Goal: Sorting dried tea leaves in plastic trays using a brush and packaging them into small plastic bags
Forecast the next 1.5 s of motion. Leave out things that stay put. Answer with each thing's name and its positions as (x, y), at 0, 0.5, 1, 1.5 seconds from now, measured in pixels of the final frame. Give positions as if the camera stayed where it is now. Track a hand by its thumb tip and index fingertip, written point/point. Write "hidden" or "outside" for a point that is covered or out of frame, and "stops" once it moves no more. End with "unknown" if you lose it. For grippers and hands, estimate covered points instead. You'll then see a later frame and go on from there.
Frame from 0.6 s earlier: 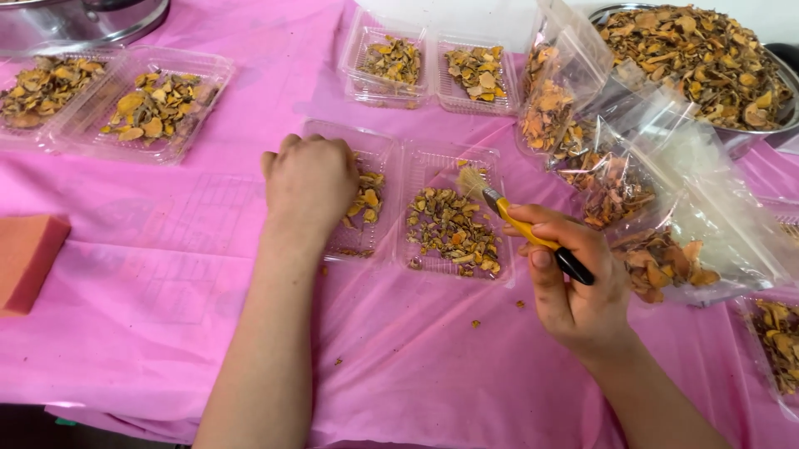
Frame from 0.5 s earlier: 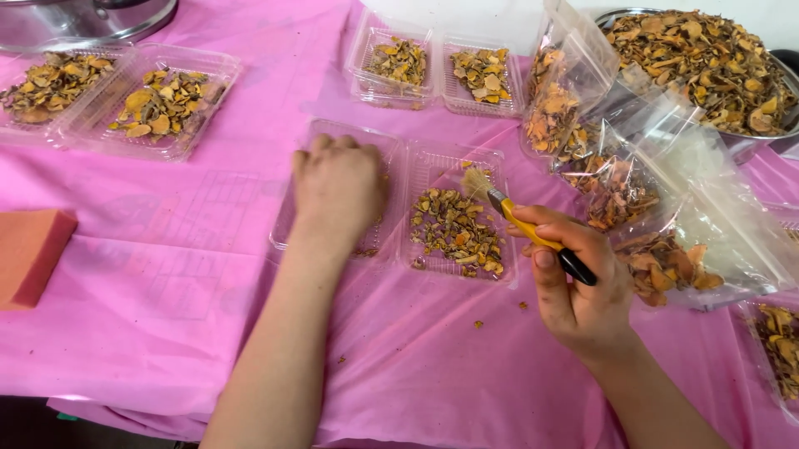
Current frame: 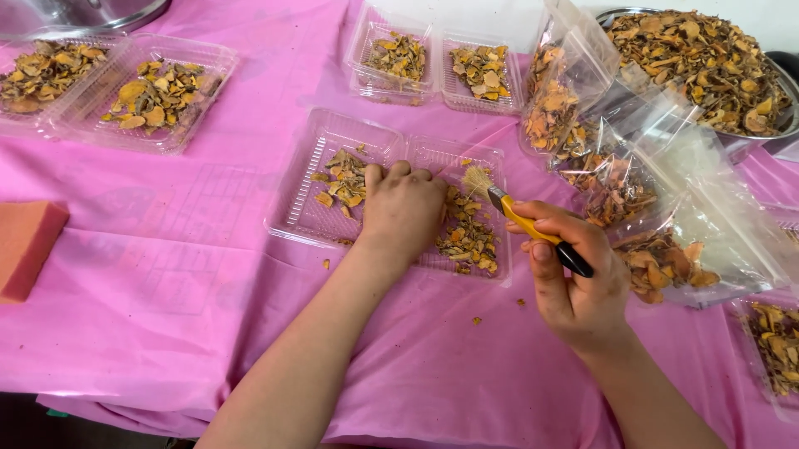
left hand: (431, 201)/(431, 202) (433, 178)/(448, 173) (446, 162)/(463, 154) (422, 188)/(422, 176)
right hand: (540, 248)/(540, 229) (555, 264)/(556, 234) (544, 275)/(538, 245) (539, 252)/(534, 230)

